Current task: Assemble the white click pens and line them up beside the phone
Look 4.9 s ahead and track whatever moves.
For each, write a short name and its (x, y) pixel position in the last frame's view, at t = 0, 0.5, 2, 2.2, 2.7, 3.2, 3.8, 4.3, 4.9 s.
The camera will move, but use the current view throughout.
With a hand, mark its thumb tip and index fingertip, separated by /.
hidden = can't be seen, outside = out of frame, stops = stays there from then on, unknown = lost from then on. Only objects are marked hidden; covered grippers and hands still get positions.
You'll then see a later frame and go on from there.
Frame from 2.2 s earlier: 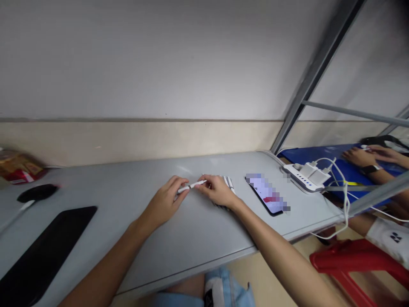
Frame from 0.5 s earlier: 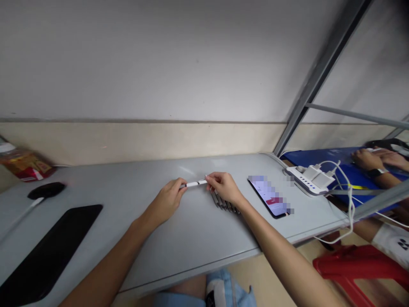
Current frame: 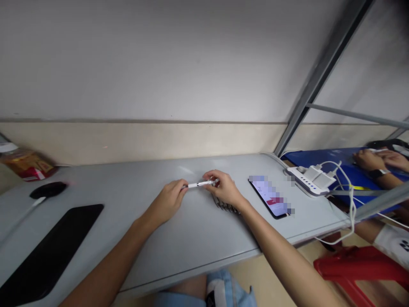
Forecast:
white click pen with grey grip: (197, 184) (197, 183) (195, 186) (195, 185) (196, 185) (196, 186) (195, 187) (200, 180) (225, 178)
right hand: (206, 186)/(203, 180) (211, 182)/(206, 180) (205, 186)/(204, 182) (207, 181)/(208, 191) (206, 188)/(206, 183) (207, 182)/(209, 189) (204, 188)/(201, 185) (210, 172)/(206, 174) (225, 164)/(223, 155)

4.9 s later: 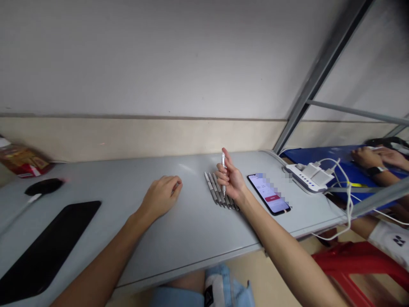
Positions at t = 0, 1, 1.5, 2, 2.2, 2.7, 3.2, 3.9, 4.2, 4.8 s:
white click pen with grey grip: (224, 175) (224, 175) (225, 175) (225, 176) (224, 176) (217, 175) (209, 178) (207, 189) (206, 188) hidden
left hand: (181, 186)/(180, 189) (173, 184)/(170, 188) (179, 196)/(179, 187) (162, 177)/(160, 184) (155, 179)/(161, 178) (168, 187)/(168, 181) (165, 182)/(165, 179) (165, 183)/(168, 181) stops
right hand: (223, 161)/(222, 152) (223, 161)/(223, 153) (225, 160)/(224, 152) (225, 160)/(224, 153) (224, 160)/(223, 152) (217, 165)/(212, 159) (206, 176)/(204, 164) (203, 188)/(205, 177) (204, 185)/(207, 177) (203, 187)/(219, 172)

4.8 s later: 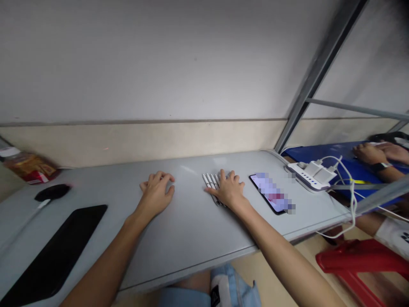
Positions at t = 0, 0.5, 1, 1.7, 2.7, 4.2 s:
bunch of white click pens: (219, 186) (222, 186) (221, 193) (189, 171) (189, 175) (191, 192)
left hand: (171, 186)/(173, 183) (176, 191)/(182, 188) (179, 190)/(184, 187) (198, 193)/(195, 178) (195, 195)/(198, 184) (202, 197)/(199, 187)
right hand: (206, 188)/(221, 172) (216, 191)/(213, 173) (215, 199)/(208, 187) (185, 171)/(187, 156) (181, 185)/(188, 156) (189, 174)/(191, 175)

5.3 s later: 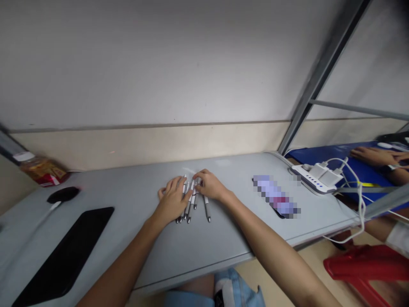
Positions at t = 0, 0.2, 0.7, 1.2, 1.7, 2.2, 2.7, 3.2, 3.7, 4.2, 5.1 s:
white click pen with grey grip: (206, 202) (206, 202) (207, 214) (207, 214) (207, 214) (207, 214) (207, 214) (207, 214) (207, 214) (205, 215) (199, 189)
left hand: (189, 190)/(188, 180) (188, 189)/(189, 183) (186, 190)/(189, 186) (185, 191)/(189, 184) (185, 191)/(189, 184) (185, 192)/(190, 186) (186, 191)/(188, 183) (191, 194)/(191, 184) (192, 194)/(191, 185) (196, 197)/(194, 186) (194, 192)/(198, 192)
right hand: (197, 187)/(192, 179) (199, 189)/(193, 180) (199, 198)/(192, 186) (197, 199)/(190, 186) (195, 197)/(186, 191) (193, 196)/(188, 187) (200, 197)/(194, 183) (201, 200)/(196, 193) (190, 205)/(188, 185) (210, 204)/(197, 203) (204, 196)/(204, 196)

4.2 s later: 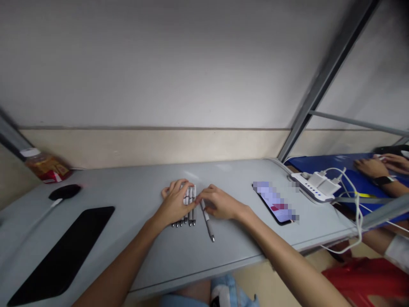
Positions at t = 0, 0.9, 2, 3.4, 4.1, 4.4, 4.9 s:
white click pen with grey grip: (206, 217) (202, 192) (202, 193) (203, 193) (208, 187) (222, 180) (207, 188)
left hand: (196, 200)/(194, 189) (195, 195)/(199, 195) (197, 197)/(198, 198) (197, 195)/(198, 197) (194, 193)/(202, 189) (191, 188)/(196, 185) (194, 193)/(199, 192)
right hand: (210, 208)/(197, 206) (205, 199)/(205, 199) (205, 197)/(202, 194) (202, 196)/(201, 192) (213, 188)/(208, 187) (216, 176)/(216, 175) (210, 191)/(206, 189)

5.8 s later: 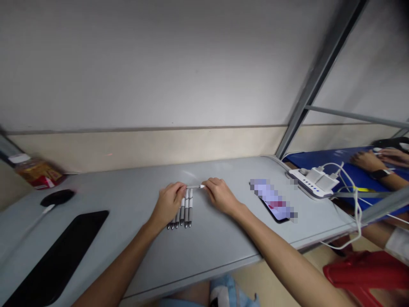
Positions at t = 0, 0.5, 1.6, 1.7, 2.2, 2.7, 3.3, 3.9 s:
white click pen with grey grip: (200, 187) (199, 189) (196, 195) (196, 197) (201, 190) (227, 180) stops
left hand: (185, 188)/(187, 193) (190, 191)/(190, 187) (191, 197)/(191, 203) (190, 198)/(189, 205) (191, 196)/(191, 194) (191, 201)/(192, 197) (196, 203)/(194, 197) (198, 206)/(199, 200)
right hand: (204, 188)/(202, 189) (203, 190)/(200, 191) (199, 197)/(201, 198) (198, 199)/(200, 200) (205, 191)/(206, 191) (227, 167)/(226, 161) (224, 168)/(224, 162) (225, 167)/(226, 166)

